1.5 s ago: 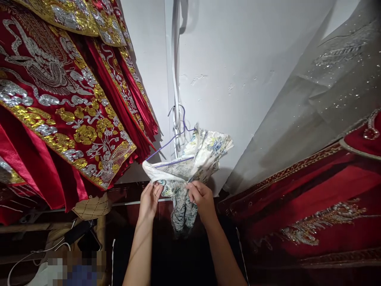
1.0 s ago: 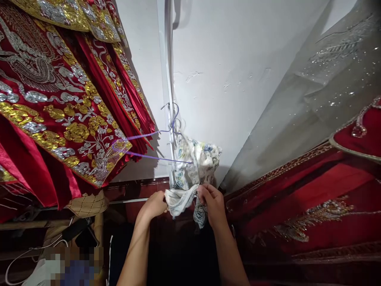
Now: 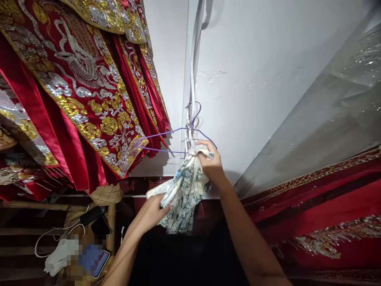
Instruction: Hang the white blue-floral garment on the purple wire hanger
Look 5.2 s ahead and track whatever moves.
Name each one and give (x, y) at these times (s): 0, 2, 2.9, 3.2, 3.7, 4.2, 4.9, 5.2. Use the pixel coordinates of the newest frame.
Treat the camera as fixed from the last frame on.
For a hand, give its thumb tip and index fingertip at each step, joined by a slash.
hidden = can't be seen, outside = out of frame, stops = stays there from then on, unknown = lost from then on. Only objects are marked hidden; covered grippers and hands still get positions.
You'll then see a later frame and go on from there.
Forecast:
white blue-floral garment: (185, 191) (202, 182) (209, 224) (166, 227) (160, 214) (186, 179) (175, 176) (174, 178)
purple wire hanger: (182, 137) (182, 137) (182, 165) (171, 174) (169, 164) (195, 133) stops
left hand: (173, 207)/(173, 204) (155, 151)/(161, 143) (185, 160)/(178, 168) (174, 154)/(163, 171) (143, 139)/(168, 147) (132, 171)/(149, 168) (172, 190)/(175, 189) (157, 188)/(152, 183)
right hand: (196, 157)/(191, 150) (240, 153)/(233, 151) (259, 285)/(209, 219) (206, 175)/(209, 153) (227, 149)/(223, 162) (246, 125)/(237, 132) (188, 180)/(188, 194) (191, 190)/(192, 203)

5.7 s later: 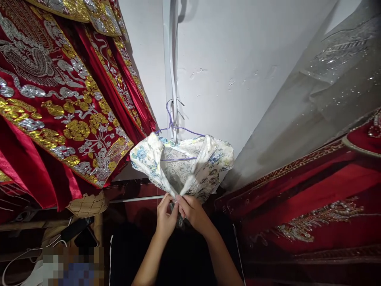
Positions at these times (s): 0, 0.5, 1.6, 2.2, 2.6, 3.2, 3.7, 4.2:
white blue-floral garment: (182, 176) (177, 177) (172, 174) (176, 178) (173, 174) (185, 205) (170, 225) (176, 199)
left hand: (178, 203)/(179, 204) (177, 208)/(180, 202) (183, 208)/(185, 213) (168, 148)/(171, 149) (133, 177)/(134, 179) (188, 199)/(193, 203) (164, 201)/(173, 202) (152, 196)/(143, 204)
right hand: (176, 199)/(179, 212) (180, 197)/(184, 206) (185, 134)/(182, 141) (175, 151)/(172, 160) (180, 187)/(178, 198) (198, 187)/(182, 197) (166, 221)/(165, 213) (199, 160)/(198, 152)

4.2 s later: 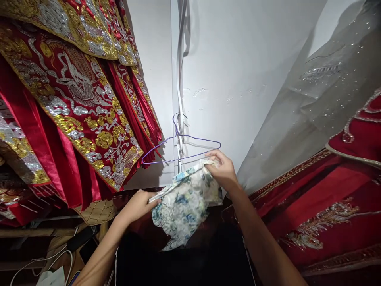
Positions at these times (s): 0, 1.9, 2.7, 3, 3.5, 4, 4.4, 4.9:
white blue-floral garment: (185, 203) (191, 182) (198, 237) (173, 204) (184, 188) (174, 179) (174, 184) (174, 184)
purple wire hanger: (180, 147) (180, 147) (201, 194) (198, 165) (183, 146) (186, 144) stops
left hand: (162, 200)/(153, 208) (155, 149)/(155, 152) (212, 185)/(211, 184) (179, 167)/(181, 156) (159, 189)/(164, 187) (171, 198)/(175, 197) (172, 202)/(178, 201) (161, 203)/(150, 199)
right hand: (204, 166)/(203, 158) (238, 148)/(221, 143) (184, 192)/(183, 169) (200, 177)/(209, 152) (191, 169)/(196, 143) (188, 192)/(185, 203) (185, 198)/(187, 209) (194, 211)/(195, 223)

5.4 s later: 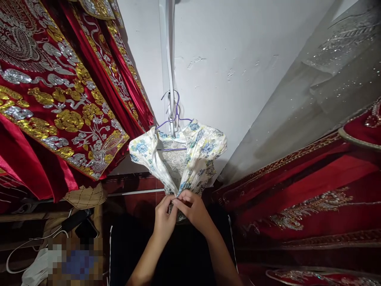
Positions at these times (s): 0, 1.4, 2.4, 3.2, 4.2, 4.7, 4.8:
white blue-floral garment: (179, 165) (166, 168) (173, 165) (183, 201) (174, 179) (186, 168) (188, 170)
purple wire hanger: (174, 130) (174, 130) (174, 130) (174, 130) (186, 135) (177, 126) (174, 126)
left hand: (178, 202)/(180, 203) (168, 160)/(170, 150) (133, 159)/(138, 167) (166, 176)/(171, 183) (150, 140)/(155, 133) (137, 129)/(141, 129) (138, 131)/(141, 133)
right hand: (176, 200)/(180, 205) (186, 137)/(185, 139) (180, 169)/(178, 170) (172, 185)/(169, 178) (204, 162)/(193, 154) (224, 140)/(222, 143) (216, 133)/(215, 137)

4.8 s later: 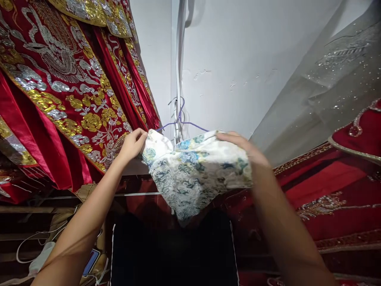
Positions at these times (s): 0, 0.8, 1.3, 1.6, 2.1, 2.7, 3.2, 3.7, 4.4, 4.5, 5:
white blue-floral garment: (192, 171) (159, 212) (167, 173) (195, 175) (189, 169) (166, 169) (176, 169) (178, 167) (173, 173) (171, 168) (173, 164)
purple wire hanger: (182, 130) (164, 163) (161, 132) (190, 135) (171, 138) stops
left hand: (148, 134)/(150, 135) (165, 175)/(163, 182) (154, 121)/(154, 122) (174, 126)/(174, 125) (157, 155)/(153, 149) (154, 173)/(154, 165) (176, 197)/(177, 188) (177, 192)/(177, 195) (176, 142)/(179, 140) (178, 140)/(181, 142) (129, 150)/(130, 154)
right hand: (218, 138)/(217, 142) (182, 169)/(180, 157) (212, 130)/(211, 136) (243, 138)/(239, 141) (233, 155)/(233, 154) (173, 176)/(173, 187) (174, 187)/(177, 205) (175, 156)/(180, 166) (176, 134)/(175, 150) (177, 138)/(177, 154) (172, 172)/(169, 188)

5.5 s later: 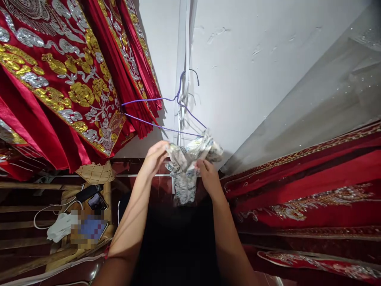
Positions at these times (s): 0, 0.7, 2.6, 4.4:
white blue-floral garment: (188, 163) (178, 166) (198, 157) (184, 149)
purple wire hanger: (170, 114) (170, 114) (170, 114) (207, 99)
left hand: (170, 148)/(172, 151) (160, 168)/(157, 175) (154, 119)/(155, 121) (143, 149)/(155, 149)
right hand: (196, 161)/(192, 170) (195, 128)/(192, 123) (240, 121)/(218, 125) (213, 123)/(230, 102)

